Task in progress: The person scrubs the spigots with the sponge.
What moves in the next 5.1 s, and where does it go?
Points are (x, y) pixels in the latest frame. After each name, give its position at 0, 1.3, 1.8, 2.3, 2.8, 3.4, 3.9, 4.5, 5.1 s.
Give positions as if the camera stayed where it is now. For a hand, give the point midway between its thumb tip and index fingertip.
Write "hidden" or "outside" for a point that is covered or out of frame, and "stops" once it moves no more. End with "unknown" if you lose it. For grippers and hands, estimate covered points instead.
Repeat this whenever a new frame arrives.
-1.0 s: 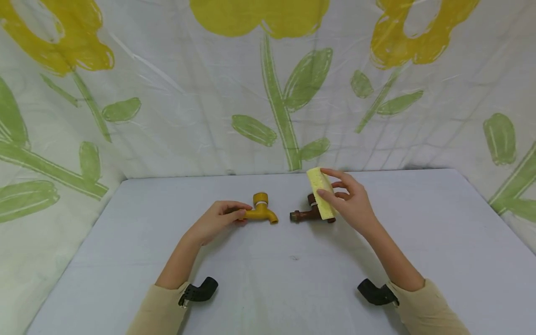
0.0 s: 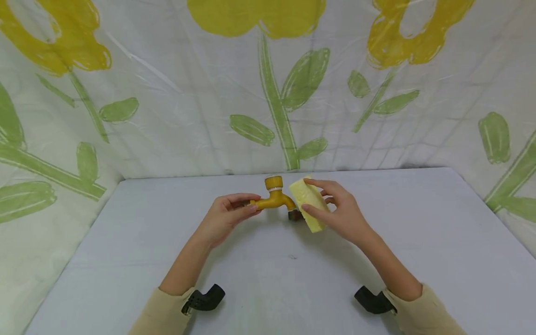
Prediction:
yellow spigot: (276, 198) (278, 197) (280, 194) (283, 193) (295, 204) (287, 207) (279, 203) (286, 193) (286, 192)
yellow sponge: (309, 205) (307, 208) (308, 202) (313, 198) (317, 193) (307, 197) (304, 200) (313, 197) (311, 198)
left hand: (254, 205) (259, 202) (263, 202) (265, 202) (275, 211) (274, 210) (271, 205) stops
right hand: (302, 194) (295, 204) (296, 199) (300, 194) (305, 189) (298, 197) (293, 202) (302, 193) (300, 195)

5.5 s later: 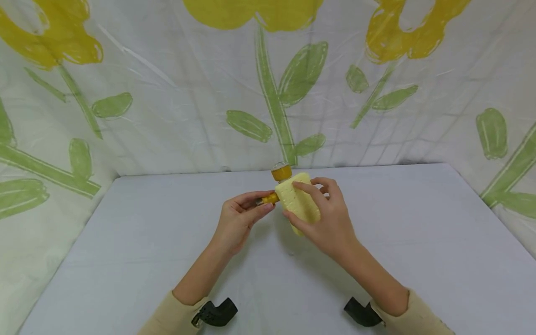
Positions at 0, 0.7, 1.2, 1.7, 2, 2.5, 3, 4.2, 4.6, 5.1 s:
yellow sponge: (297, 202) (295, 204) (299, 200) (290, 209) (290, 209) (293, 217) (293, 219) (293, 219) (296, 213) (294, 219)
left hand: (268, 201) (267, 200) (268, 200) (258, 199) (258, 191) (259, 186) (258, 186) (252, 186) stops
right hand: (288, 201) (284, 204) (288, 201) (280, 208) (281, 210) (280, 219) (281, 219) (282, 221) (284, 217) (283, 221)

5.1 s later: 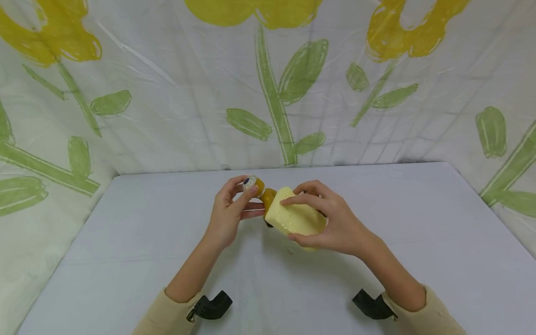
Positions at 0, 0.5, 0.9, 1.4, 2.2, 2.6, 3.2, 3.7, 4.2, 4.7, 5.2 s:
yellow spigot: (267, 197) (266, 200) (264, 202) (262, 200) (269, 203) (275, 202) (276, 208) stops
yellow sponge: (294, 218) (297, 212) (295, 215) (292, 220) (311, 198) (320, 194) (319, 196) (319, 199) (318, 196) (319, 193) (320, 190)
left hand: (253, 184) (254, 185) (254, 186) (250, 186) (257, 188) (259, 189) (264, 192) stops
right hand: (283, 220) (286, 215) (284, 217) (281, 223) (302, 192) (312, 181) (310, 182) (309, 183) stops

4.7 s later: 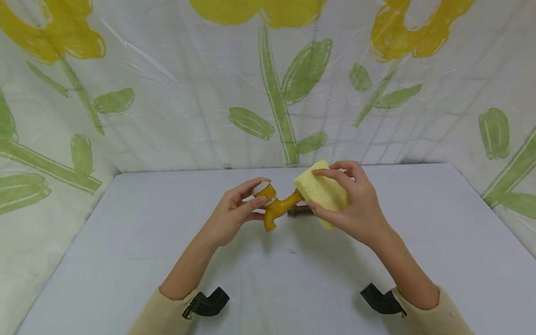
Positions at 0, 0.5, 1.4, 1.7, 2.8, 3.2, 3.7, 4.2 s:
yellow spigot: (276, 207) (278, 208) (277, 206) (274, 205) (269, 200) (268, 199) (267, 194) (267, 194)
yellow sponge: (322, 193) (323, 190) (315, 193) (302, 198) (295, 206) (293, 207) (289, 211) (289, 211)
right hand: (310, 190) (312, 187) (301, 195) (293, 203) (284, 213) (283, 214) stops

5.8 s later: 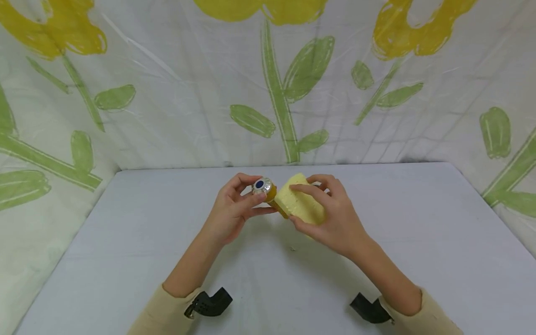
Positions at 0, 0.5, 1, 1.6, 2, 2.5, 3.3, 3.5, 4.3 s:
yellow spigot: (271, 196) (268, 193) (269, 195) (271, 207) (270, 205) (271, 203) (276, 209) stops
yellow sponge: (299, 203) (293, 208) (300, 203) (302, 201) (306, 199) (308, 198) (314, 211) (319, 212) (314, 207)
right hand: (289, 206) (283, 213) (289, 208) (293, 206) (296, 205) (298, 204) (302, 198) (304, 200) (302, 192)

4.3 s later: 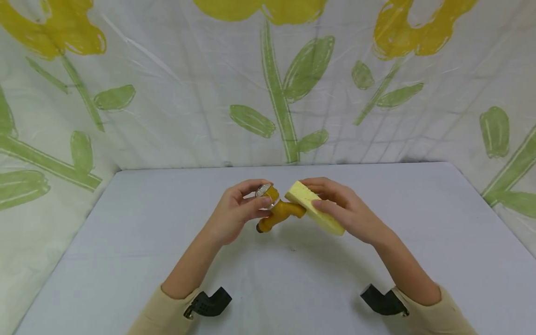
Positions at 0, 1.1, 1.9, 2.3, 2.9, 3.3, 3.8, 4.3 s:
yellow spigot: (278, 210) (284, 202) (283, 202) (284, 201) (279, 196) (273, 191) stops
yellow sponge: (314, 207) (304, 201) (304, 202) (306, 200) (301, 202) (295, 206) stops
left hand: (268, 194) (274, 199) (273, 199) (272, 198) (267, 193) (260, 187) stops
right hand: (303, 192) (300, 188) (302, 189) (302, 189) (296, 192) (292, 197) stops

